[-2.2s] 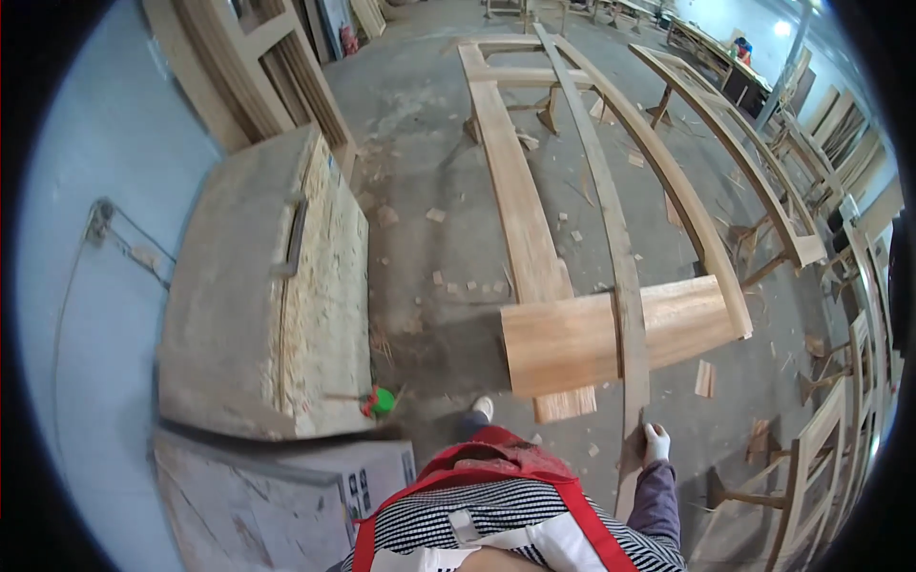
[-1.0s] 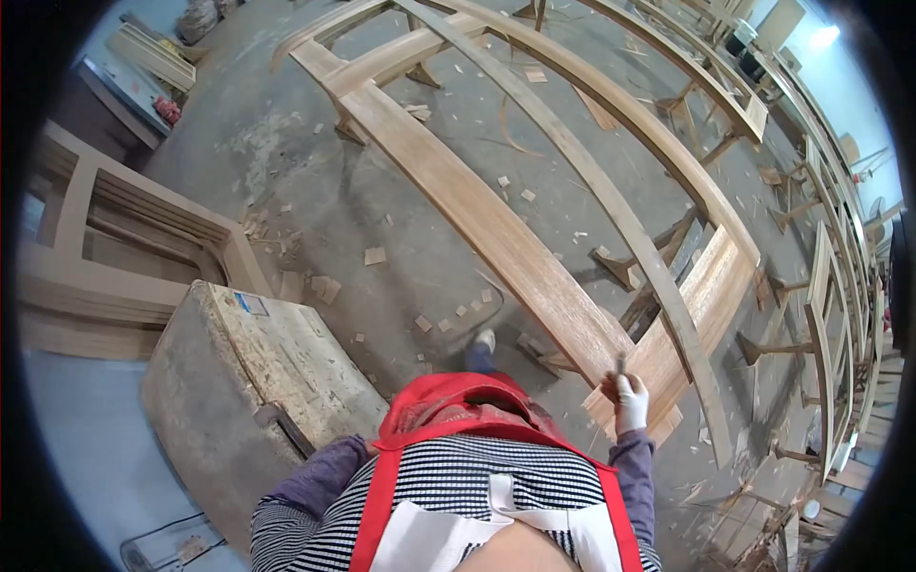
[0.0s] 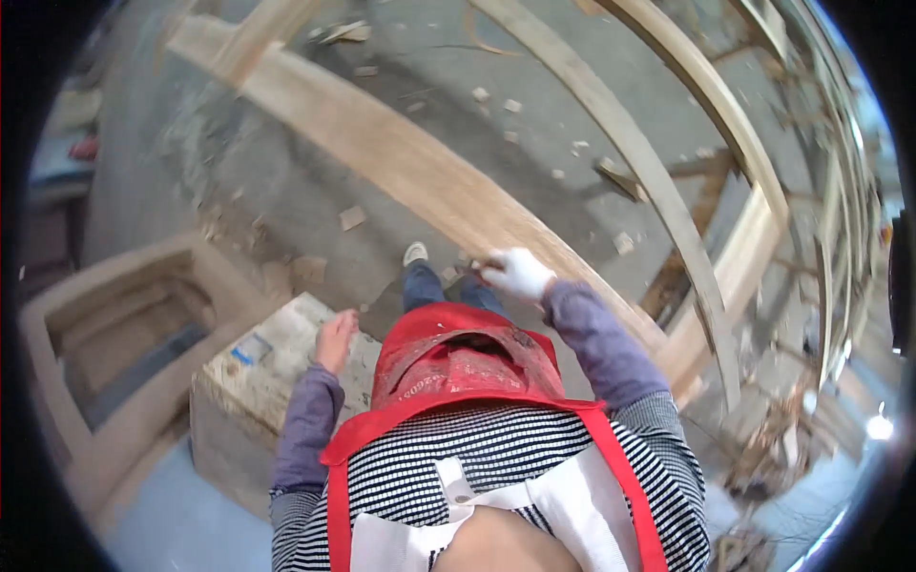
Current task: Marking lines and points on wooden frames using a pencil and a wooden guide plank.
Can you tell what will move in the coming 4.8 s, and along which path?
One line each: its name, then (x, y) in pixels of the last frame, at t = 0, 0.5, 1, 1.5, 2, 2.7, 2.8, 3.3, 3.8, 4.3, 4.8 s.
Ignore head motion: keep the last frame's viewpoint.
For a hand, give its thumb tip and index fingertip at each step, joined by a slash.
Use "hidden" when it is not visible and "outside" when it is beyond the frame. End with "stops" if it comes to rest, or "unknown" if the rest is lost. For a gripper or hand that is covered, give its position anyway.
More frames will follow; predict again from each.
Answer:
long grey wooden guide plank: (630, 143) (630, 143) (630, 143) (630, 143) (507, 27) outside outside (348, 37) (346, 57) (367, 74) (604, 252)
small metal marking blade: (478, 265) (548, 373) (574, 396) (633, 304) hidden hidden hidden hidden hidden hidden (645, 295)
left hand: (348, 318)/(353, 314) (507, 285)/(518, 278) (562, 331)/(573, 331) (549, 280)/(580, 259) (470, 48)/(461, 55) outside outside (357, 45)/(373, 43) (358, 67)/(370, 67) (385, 104)/(376, 120) (578, 258)/(616, 230)
right hand: (487, 275)/(485, 272) (544, 383)/(539, 381) (568, 403)/(565, 396) (637, 312)/(635, 309) (684, 252)/(679, 241) (670, 338)/(666, 331) (678, 347)/(673, 341) (665, 328)/(658, 325) (655, 317)/(646, 314) (657, 309)/(651, 297) (640, 295)/(637, 291)

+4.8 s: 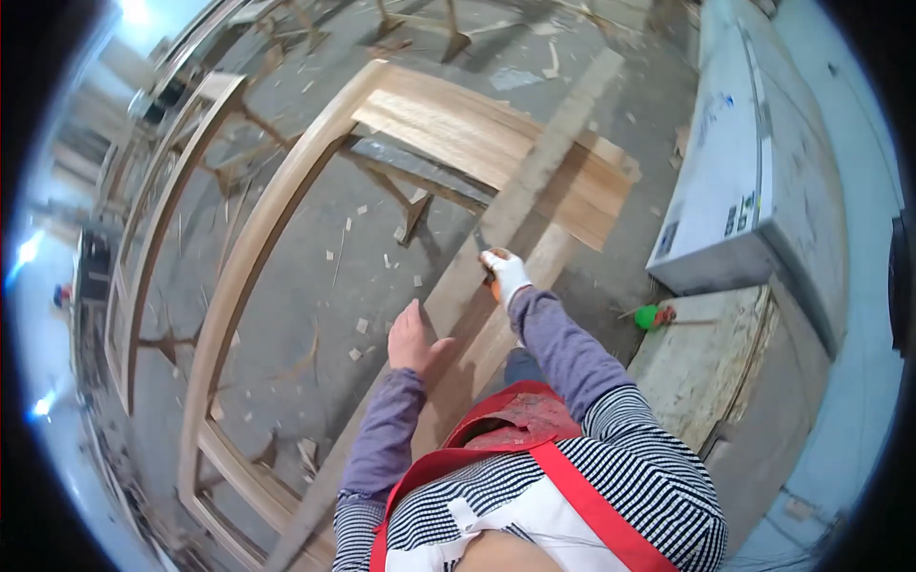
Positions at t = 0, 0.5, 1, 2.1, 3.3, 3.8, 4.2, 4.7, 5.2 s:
long grey wooden guide plank: (444, 307) (441, 280) (446, 290) (419, 336) (307, 505) (307, 505) (292, 522) (297, 520) (366, 406)
small metal marking blade: (482, 246) (472, 275) (473, 286) (485, 289) (341, 497) (288, 533) (290, 540) (335, 542) (476, 521)
left hand: (449, 338)/(419, 306) (447, 316)/(421, 287) (455, 320)/(426, 291) (465, 313)/(437, 294) (365, 546)/(356, 547) (304, 555)/(291, 556) (296, 553)/(280, 551) (300, 555)/(282, 552) (311, 507)/(297, 495)
right hand: (483, 253)/(480, 255) (482, 284)/(482, 285) (483, 294)/(485, 292) (493, 296)/(493, 290) (344, 496)/(350, 497) (291, 534)/(294, 532) (292, 543)/(297, 542) (338, 551)/(345, 544) (473, 533)/(475, 526)

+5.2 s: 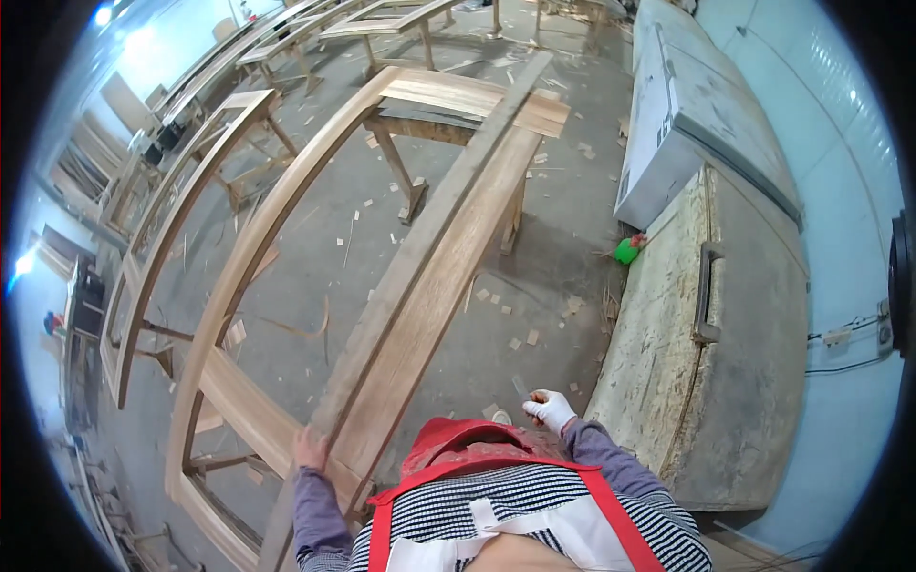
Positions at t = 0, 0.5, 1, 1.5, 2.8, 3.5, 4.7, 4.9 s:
long grey wooden guide plank: (394, 293) (436, 237) (471, 196) (483, 174) (473, 189) (469, 201) stops
small metal marking blade: (522, 389) (552, 309) (542, 188) (516, 132) (512, 135) (524, 120) (534, 98) (534, 98)
left hand: (324, 441)/(308, 428) (415, 280)/(411, 257) (480, 212)/(464, 189) (508, 163)/(486, 140) (501, 164)/(483, 140) (492, 149)/(493, 126) (503, 128)/(520, 102) unknown
right hand: (523, 403)/(523, 401) (550, 321)/(550, 325) (542, 198)/(542, 205) (522, 136)/(523, 140) (519, 140)/(518, 143) (526, 125)/(527, 129) (530, 98)/(534, 103) (526, 102)/(530, 106)

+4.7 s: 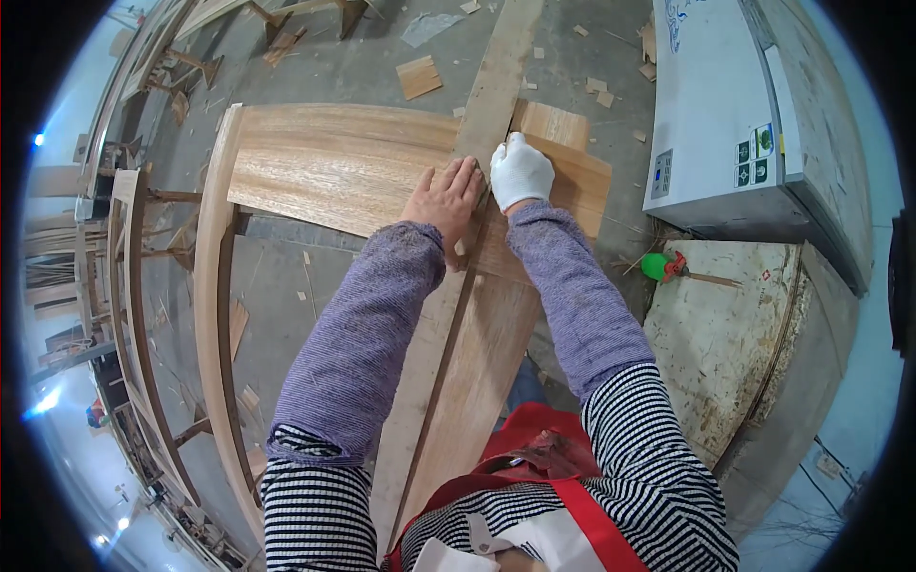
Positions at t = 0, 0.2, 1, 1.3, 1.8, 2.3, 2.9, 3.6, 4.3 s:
small metal marking blade: (508, 137) (507, 142) (564, 235) (575, 366) (572, 480) (524, 536) outside (385, 563) outside
right hand: (500, 144)/(510, 149) (491, 161)/(502, 164) (572, 255)/(578, 248) (624, 384)/(633, 386) (572, 484)/(576, 488) (521, 538)/(526, 534) outside (383, 566)/(389, 562) outside

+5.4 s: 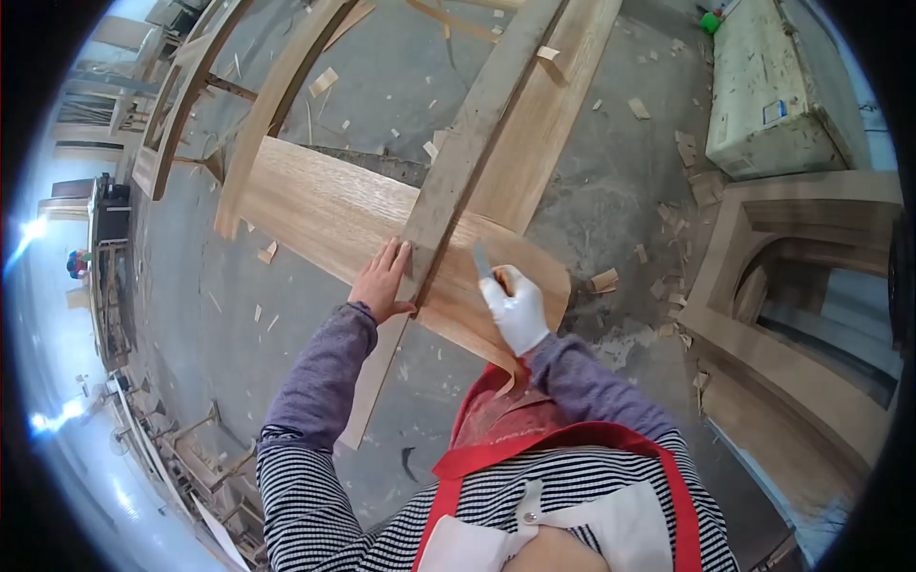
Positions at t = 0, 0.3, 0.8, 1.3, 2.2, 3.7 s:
long grey wooden guide plank: (487, 107) (487, 107) (487, 107) (487, 107) (487, 107) (502, 55)
small metal marking blade: (482, 262) (478, 201) (474, 192) (476, 193) (450, 239) (541, 338)
left hand: (410, 309)/(404, 242) (417, 305)/(408, 243) (432, 289)/(416, 244) (431, 290)/(415, 245) (392, 316)/(418, 251) (373, 409)/(372, 380)
right hand: (487, 280)/(488, 280) (471, 215)/(478, 216) (466, 200)/(481, 199) (466, 205)/(478, 204) (441, 245)/(451, 249) (534, 354)/(536, 352)

